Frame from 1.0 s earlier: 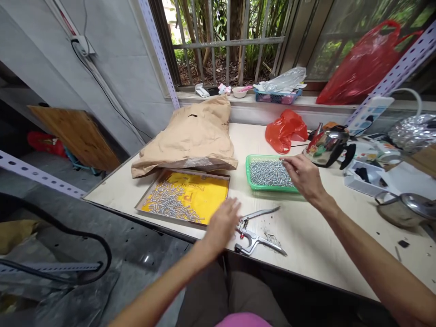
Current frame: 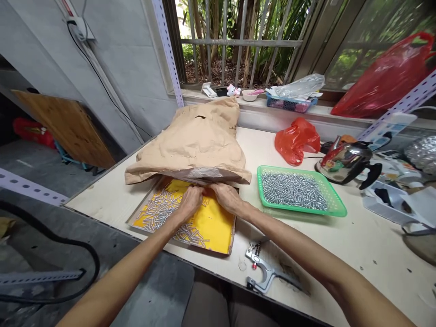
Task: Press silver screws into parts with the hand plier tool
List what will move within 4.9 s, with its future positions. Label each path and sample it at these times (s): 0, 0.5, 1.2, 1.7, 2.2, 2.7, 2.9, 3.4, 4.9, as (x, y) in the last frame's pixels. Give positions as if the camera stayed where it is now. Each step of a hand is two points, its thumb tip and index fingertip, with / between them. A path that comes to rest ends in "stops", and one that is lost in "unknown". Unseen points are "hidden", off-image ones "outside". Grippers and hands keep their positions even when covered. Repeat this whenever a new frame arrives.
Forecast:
silver hand press pliers: (269, 270) (269, 270) (269, 270) (272, 260) (273, 259) (273, 259) (273, 259) (272, 258) (282, 260)
small silver screw: hidden hidden (203, 211) (260, 263) (261, 266) (261, 270) (260, 269) (259, 269) hidden
left hand: (200, 196)/(208, 195) (188, 201)/(194, 200) (202, 214)/(204, 214) (262, 265)/(258, 270) (264, 267)/(257, 275) (266, 270)/(256, 279) (265, 271)/(257, 278) (260, 268)/(256, 278) (283, 278)/(283, 257)
right hand: (216, 191)/(209, 191) (201, 206)/(203, 206) (231, 227)/(231, 223) (294, 280)/(288, 275) (296, 274)/(290, 275) (301, 279)/(292, 278) (297, 277)/(291, 276) (292, 278)/(283, 227) (288, 276)/(290, 254)

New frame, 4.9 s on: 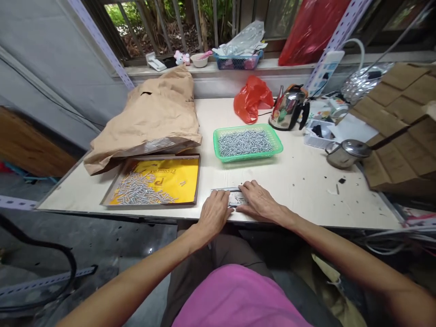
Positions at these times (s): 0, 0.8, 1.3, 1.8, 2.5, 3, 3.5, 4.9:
silver hand press pliers: (232, 198) (239, 193) (239, 193) (225, 197) (227, 199) (223, 204) (226, 198) (224, 206)
left hand: (231, 208)/(231, 195) (242, 196)/(236, 193) (240, 197)/(236, 188) (259, 216)/(255, 200) (239, 221)/(239, 211) (213, 206)/(208, 208) (205, 206)/(205, 208) (182, 189)/(184, 189)
right hand: (237, 207)/(239, 192) (243, 194)/(244, 193) (241, 196)/(240, 188) (246, 184)/(239, 179) (243, 184)/(239, 178) (238, 206)/(232, 201) (241, 201)/(234, 197) (238, 216)/(235, 198)

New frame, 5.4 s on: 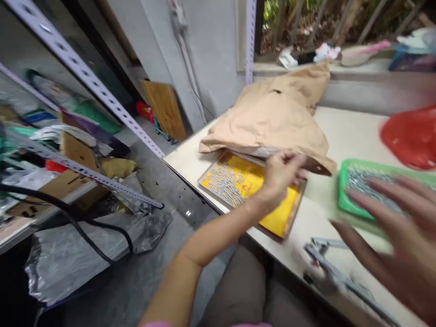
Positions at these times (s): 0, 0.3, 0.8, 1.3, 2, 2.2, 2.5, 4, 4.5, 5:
silver hand press pliers: (336, 271) (336, 271) (348, 264) (346, 263) (347, 266) (340, 262) (339, 261) (356, 274) (363, 270) (361, 270)
small silver screw: hidden (298, 198) (327, 259) (330, 262) (322, 264) (321, 265) (324, 267) hidden hidden hidden
left hand: (309, 158)/(312, 159) (306, 202)/(295, 200) (334, 262)/(321, 260) (343, 269)/(318, 263) (335, 276)/(314, 269) (333, 274)/(313, 269) (336, 274)/(316, 270) (355, 297)/(365, 272) (361, 286)/(367, 261) (377, 288)/(354, 267)

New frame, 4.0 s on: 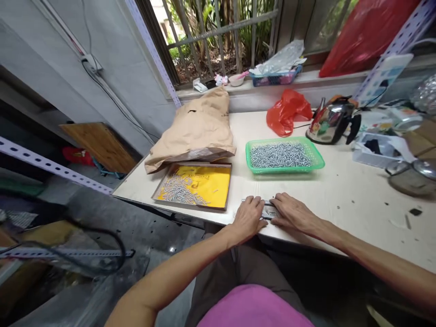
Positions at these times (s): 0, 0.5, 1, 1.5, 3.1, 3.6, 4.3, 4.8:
silver hand press pliers: (268, 211) (271, 207) (270, 207) (255, 208) (256, 206) (258, 209) stops
small silver screw: hidden hidden hidden hidden hidden hidden (242, 204) (250, 211)
left hand: (267, 223)/(268, 206) (270, 216)/(271, 200) (274, 212)/(266, 208) (286, 235)/(286, 218) (260, 180)/(256, 187) (219, 179)/(218, 182) (242, 204)/(241, 206) (253, 210)/(247, 217)
right hand: (274, 218)/(274, 208) (274, 218)/(276, 203) (272, 211)/(275, 210) (276, 195)/(276, 195) (270, 213)/(263, 207) (271, 216)/(264, 210) stops

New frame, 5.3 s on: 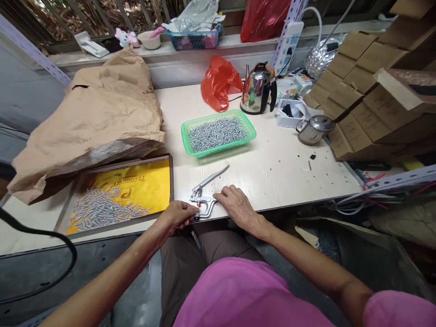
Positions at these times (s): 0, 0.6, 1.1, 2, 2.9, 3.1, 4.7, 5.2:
silver hand press pliers: (208, 198) (210, 199) (209, 199) (222, 192) (205, 202) (206, 202) (204, 208) (204, 204)
left hand: (205, 209)/(193, 217) (205, 210)/(195, 219) (206, 210)/(195, 218) (220, 203)/(220, 185) (227, 218)/(229, 207) (233, 223)/(233, 211) unknown
right hand: (223, 201)/(216, 200) (222, 206)/(212, 176) (224, 205)/(220, 185) (227, 204)/(227, 187) (224, 191)/(225, 188) (221, 184)/(222, 183) (221, 212)/(221, 216) (219, 206)/(221, 208)

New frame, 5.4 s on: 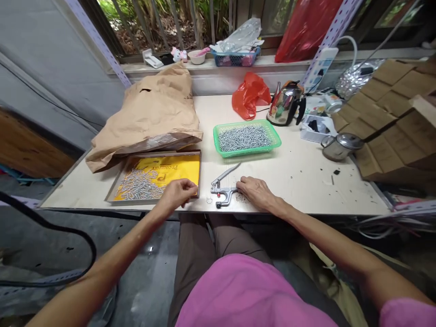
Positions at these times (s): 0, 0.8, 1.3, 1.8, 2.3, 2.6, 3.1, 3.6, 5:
silver hand press pliers: (226, 189) (228, 187) (230, 187) (229, 189) (235, 187) (238, 186) (236, 187) (222, 193) (225, 194)
small silver screw: (198, 189) (221, 196) (222, 198) (221, 200) hidden hidden hidden hidden hidden
left hand: (197, 191)/(196, 192) (225, 196)/(218, 200) (226, 198)/(219, 202) (225, 199)/(217, 205) (236, 194)/(234, 176) (238, 189)/(235, 183) (237, 193)/(237, 186) (254, 214)/(254, 199) (179, 189)/(180, 195)
right hand: (241, 190)/(241, 192) (243, 186)/(239, 188) (239, 193)/(236, 177) (239, 194)/(236, 175) (243, 195)/(239, 178) (243, 189)/(242, 181) (242, 192)/(244, 184) (230, 181)/(230, 181) (237, 200)/(238, 200)

